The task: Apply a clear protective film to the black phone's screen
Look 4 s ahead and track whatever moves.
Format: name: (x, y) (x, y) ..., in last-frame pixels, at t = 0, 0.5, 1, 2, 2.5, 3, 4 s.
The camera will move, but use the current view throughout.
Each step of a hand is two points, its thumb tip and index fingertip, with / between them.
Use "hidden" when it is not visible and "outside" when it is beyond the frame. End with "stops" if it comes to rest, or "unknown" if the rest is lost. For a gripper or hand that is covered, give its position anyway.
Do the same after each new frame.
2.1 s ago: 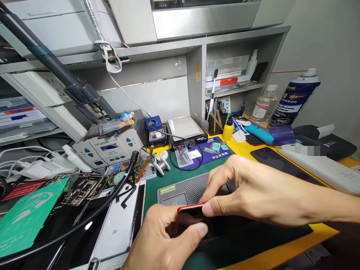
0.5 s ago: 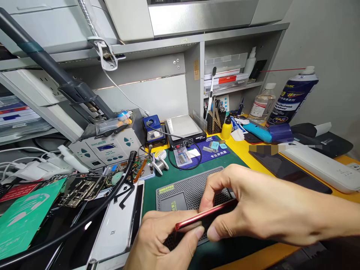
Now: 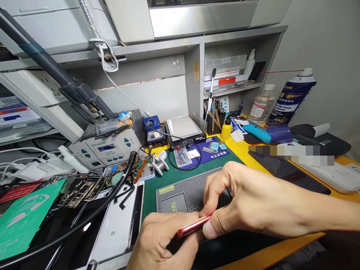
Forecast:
black-screen phone with red frame: (213, 222) (217, 222) (218, 229) (223, 238) (222, 238) (218, 233) (219, 212)
left hand: (209, 231)/(207, 253) (200, 227)/(202, 249) (208, 229)/(205, 260) (212, 235)/(208, 261) (210, 233)/(210, 258) (205, 235)/(204, 264) (185, 208)/(193, 203)
right hand: (203, 244)/(208, 229) (204, 220)/(213, 227) (196, 235)/(207, 222) (202, 219)/(212, 227) (199, 211)/(213, 224) (204, 209)/(218, 227) (227, 213)/(223, 199)

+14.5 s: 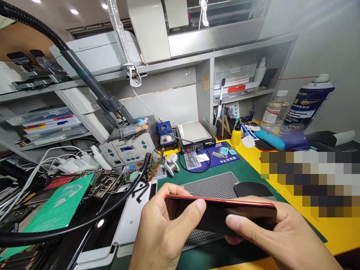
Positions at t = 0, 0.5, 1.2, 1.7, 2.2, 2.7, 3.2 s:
black-screen phone with red frame: (220, 216) (218, 221) (215, 238) (216, 241) (217, 241) (216, 245) (217, 234)
left hand: (202, 196)/(192, 201) (212, 211)/(208, 206) (210, 201)/(214, 225) (215, 223)/(210, 224) (215, 210)/(209, 224) (220, 227)/(209, 226) (201, 198)/(211, 209)
right hand: (224, 219)/(216, 205) (222, 217)/(207, 203) (223, 222)/(206, 205) (223, 230)/(205, 204) (223, 230)/(207, 206) (221, 235)/(206, 208) (224, 220)/(210, 210)

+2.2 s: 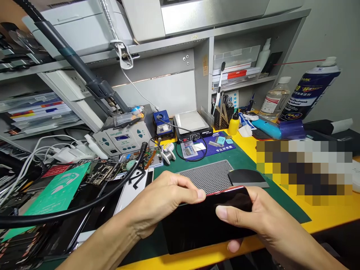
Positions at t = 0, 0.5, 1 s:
left hand: (207, 194)/(201, 206) (211, 209)/(201, 208) (193, 182)/(204, 193)
right hand: (214, 211)/(200, 190) (211, 215)/(199, 192) (215, 202)/(202, 194)

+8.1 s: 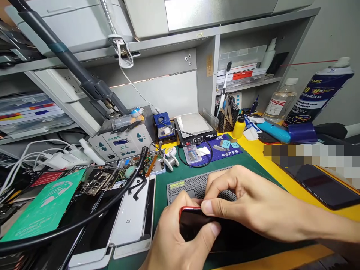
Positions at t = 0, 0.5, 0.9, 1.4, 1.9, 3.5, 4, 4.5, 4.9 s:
black-screen phone with red frame: (224, 229) (221, 233) (222, 234) (222, 231) (228, 235) (230, 240) (228, 236) stops
left hand: (212, 219)/(200, 225) (223, 225)/(197, 223) (213, 222)/(196, 231) (219, 230)/(207, 236) (214, 230)/(208, 255) (223, 235)/(219, 256) (220, 232)/(205, 256) (223, 230)/(217, 258) (223, 235)/(219, 260)
right hand: (205, 207)/(213, 222) (194, 224)/(197, 221) (192, 220)/(201, 228) (210, 232)/(208, 222) (210, 246)/(213, 233) unknown

